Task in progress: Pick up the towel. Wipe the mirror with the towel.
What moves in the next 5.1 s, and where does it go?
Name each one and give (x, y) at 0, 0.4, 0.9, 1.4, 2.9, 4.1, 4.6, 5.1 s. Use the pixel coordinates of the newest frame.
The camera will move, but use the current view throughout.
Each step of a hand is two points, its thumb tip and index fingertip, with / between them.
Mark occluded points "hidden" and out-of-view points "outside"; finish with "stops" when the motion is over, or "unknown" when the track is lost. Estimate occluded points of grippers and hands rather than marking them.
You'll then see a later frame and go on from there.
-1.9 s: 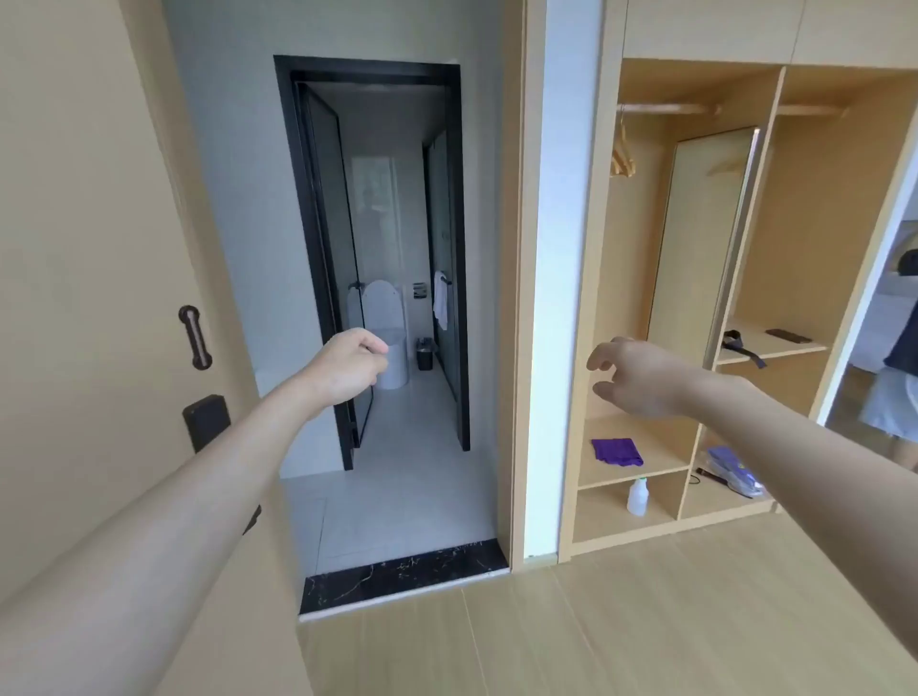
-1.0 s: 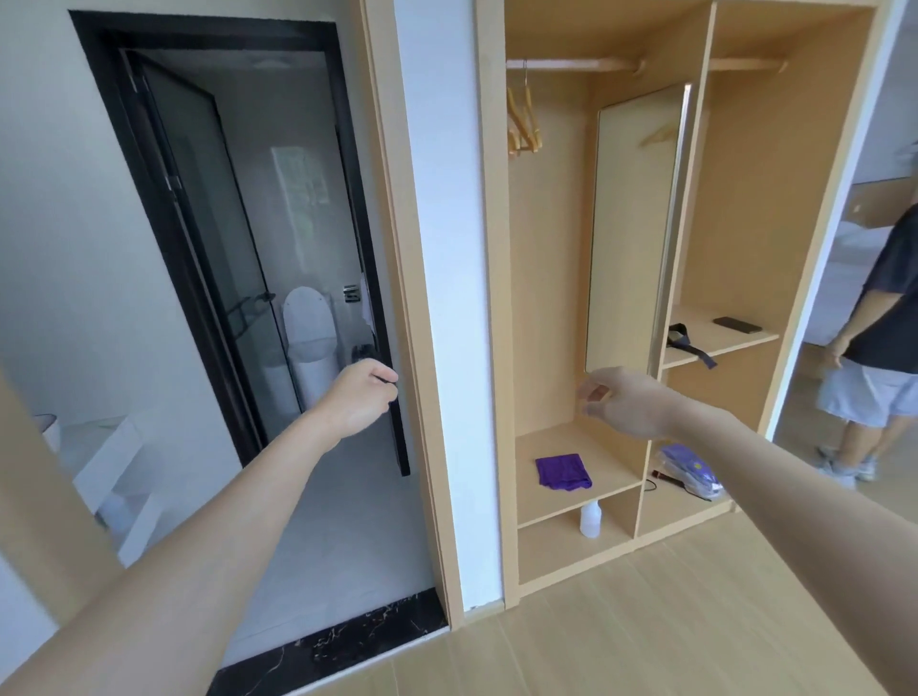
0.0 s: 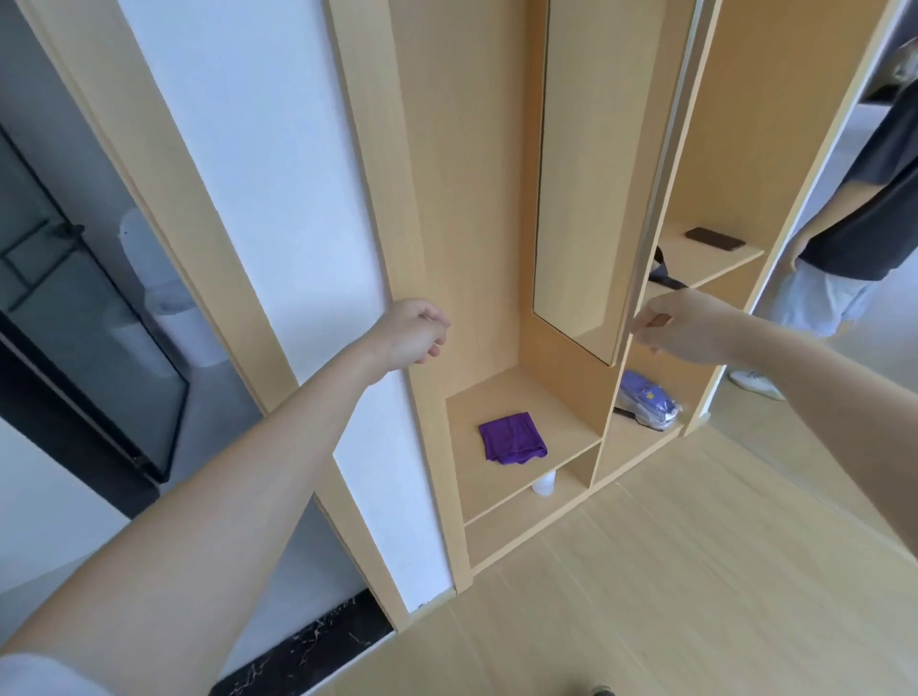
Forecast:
purple towel: (512, 438) (512, 438) (512, 438) (512, 438) (504, 432) (545, 364) (543, 341) (614, 366)
left hand: (433, 327)/(447, 326) (501, 302)/(508, 300) (498, 357)/(503, 357) (504, 374)/(502, 376) (503, 453)/(506, 452) (540, 384)/(547, 380) (503, 356)/(522, 340) (575, 350)/(596, 335)
right hand: (638, 330)/(631, 336) (654, 281)/(648, 289) (582, 329)/(581, 335) (559, 350)/(559, 355) (515, 425)/(512, 425) (544, 326)/(536, 320) (571, 301)/(563, 296) (656, 328)/(645, 322)

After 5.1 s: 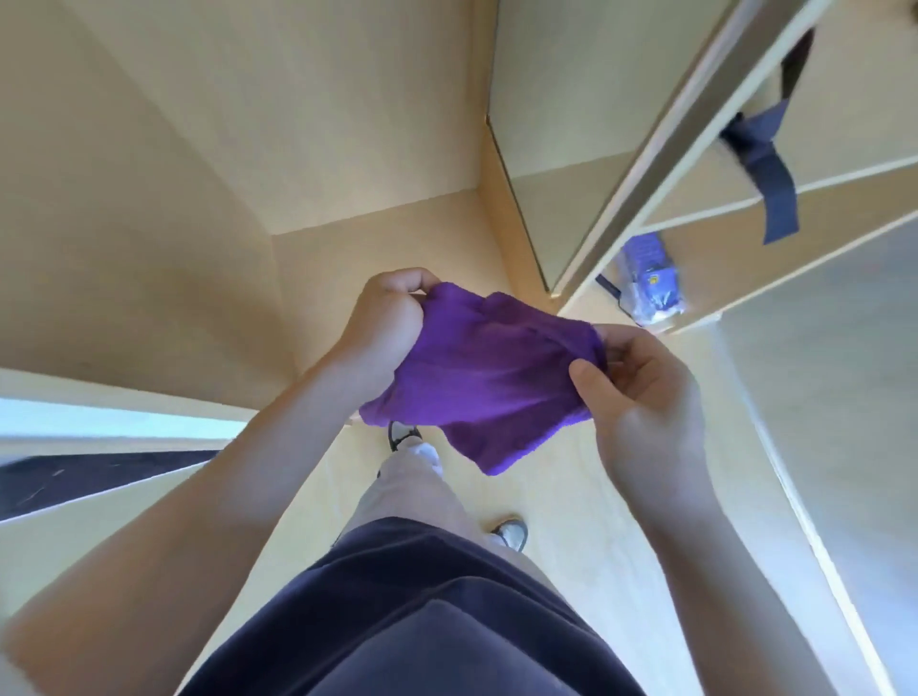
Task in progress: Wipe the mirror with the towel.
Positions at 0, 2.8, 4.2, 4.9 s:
purple towel: (488, 373) (775, 146) outside outside
full-length framed mirror: (595, 100) outside outside outside
left hand: (405, 328)/(459, 314) outside outside (587, 49)/(555, 78)
right hand: (582, 372)/(566, 344) outside outside outside

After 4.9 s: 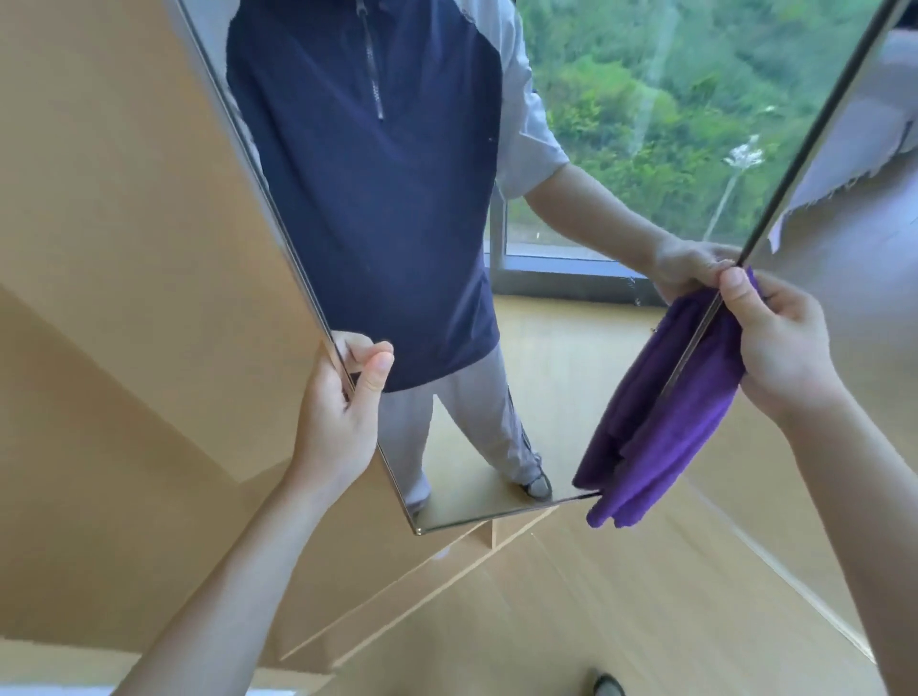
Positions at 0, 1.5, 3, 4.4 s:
purple towel: (681, 409) (624, 328) (587, 286) (528, 278)
full-length framed mirror: (516, 208) (452, 188) (421, 145) outside
left hand: (383, 354)/(382, 360) (381, 357)/(390, 379) (360, 321)/(338, 326) (265, 9)/(237, 101)
right hand: (726, 262)/(695, 286) (611, 202)/(592, 239) (600, 227)/(582, 208) (514, 245)/(511, 215)

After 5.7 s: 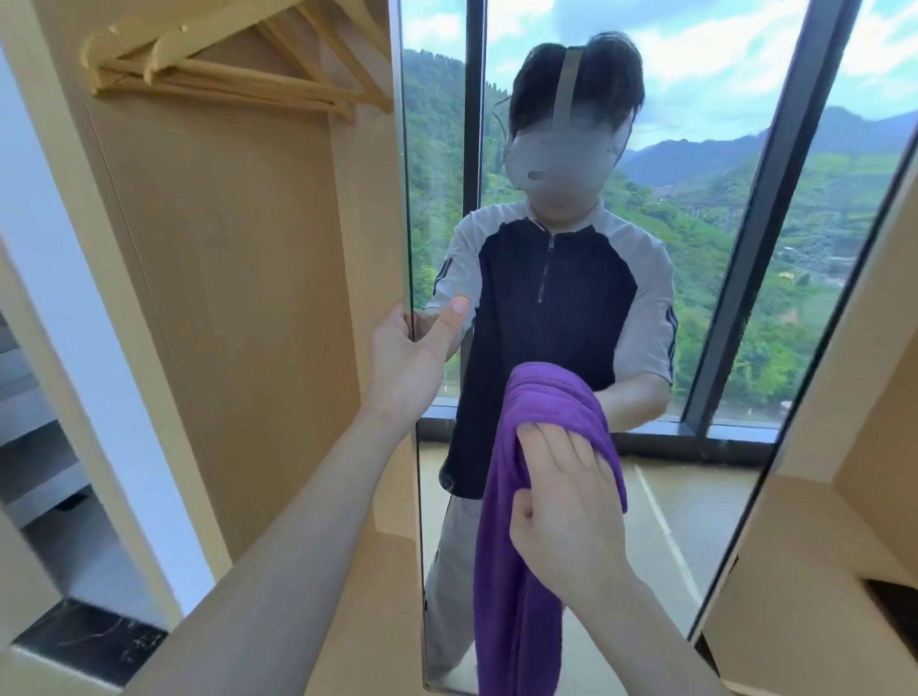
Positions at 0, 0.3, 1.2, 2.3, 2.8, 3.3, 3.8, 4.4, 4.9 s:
purple towel: (516, 531) (538, 519) (544, 520) (646, 267) (672, 308) (887, 89) (719, 65) (782, 95) (845, 121)
full-length framed mirror: (610, 287) (605, 286) (602, 291) (625, 272) (630, 215) (611, 165) (622, 118) (613, 134) (606, 161)
left hand: (459, 299)/(423, 336) (460, 297)/(423, 335) (461, 298)/(422, 336) (465, 306)/(444, 333) (445, 27)/outside outside outside outside outside
right hand: (534, 507)/(513, 441) (558, 472)/(534, 407) (566, 462)/(549, 384) (655, 95)/outside (655, 237)/(643, 161) outside outside outside outside

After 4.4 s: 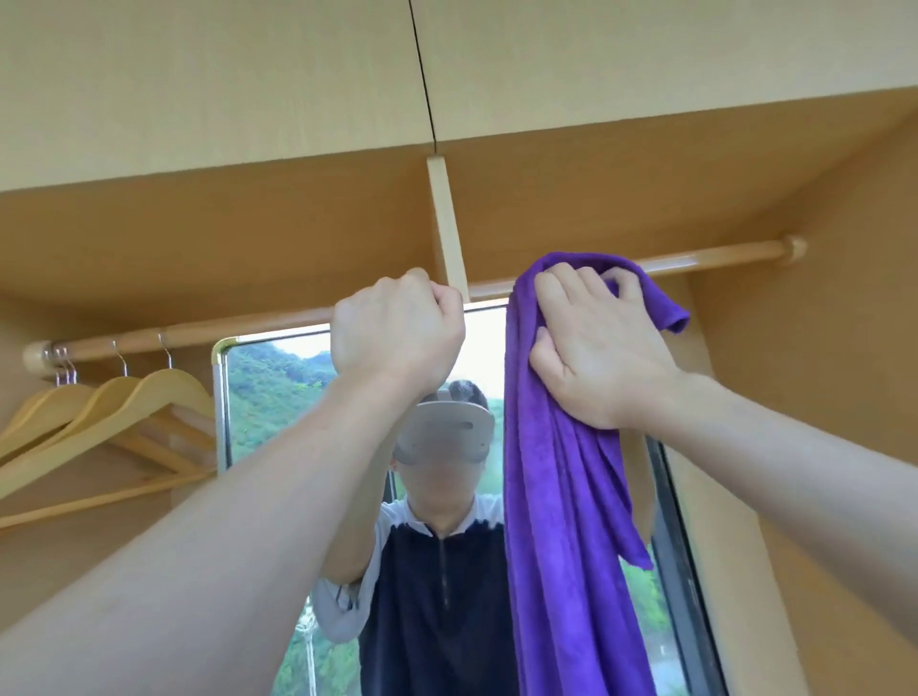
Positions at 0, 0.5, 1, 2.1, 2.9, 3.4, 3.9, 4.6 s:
purple towel: (571, 488) (624, 506) (606, 503) (601, 516) (668, 594) (647, 516) (616, 516) (635, 530)
full-length framed mirror: (452, 531) (453, 552) (454, 552) (454, 548) (447, 550) (452, 539) (439, 539) (442, 544)
right hand: (542, 326)/(551, 316) (498, 288)/(531, 311) (525, 250)/(550, 286) (505, 295)/(510, 309) (576, 495)/(560, 428) (553, 392)/(550, 340) (538, 390)/(547, 343) (552, 415)/(550, 367)

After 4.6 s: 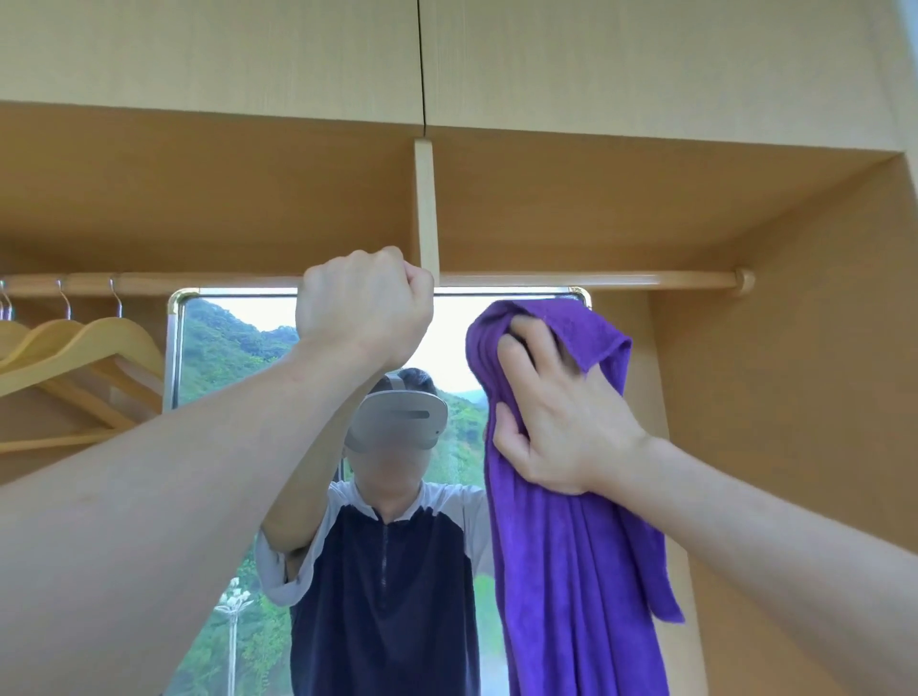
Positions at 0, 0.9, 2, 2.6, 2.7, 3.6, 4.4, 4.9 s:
purple towel: (567, 517) (536, 509) (543, 558) (536, 567) (542, 592) (580, 549) (555, 558) (463, 550)
full-length framed mirror: (384, 517) (393, 520) (393, 529) (380, 521) (378, 522) (373, 511) (399, 522) (409, 528)
left hand: (395, 260)/(383, 292) (398, 261)/(387, 293) (399, 261)/(389, 291) (400, 258)/(389, 297) (398, 259)/(387, 297) (410, 273)/(393, 302) (398, 305)/(378, 309) (307, 294)/(276, 318)
right hand: (504, 404)/(509, 358) (481, 371)/(488, 326) (488, 457)/(491, 419) (518, 453)/(520, 397) (513, 515)/(525, 426) (550, 434)/(533, 362) (514, 456)/(500, 426) (407, 454)/(393, 409)

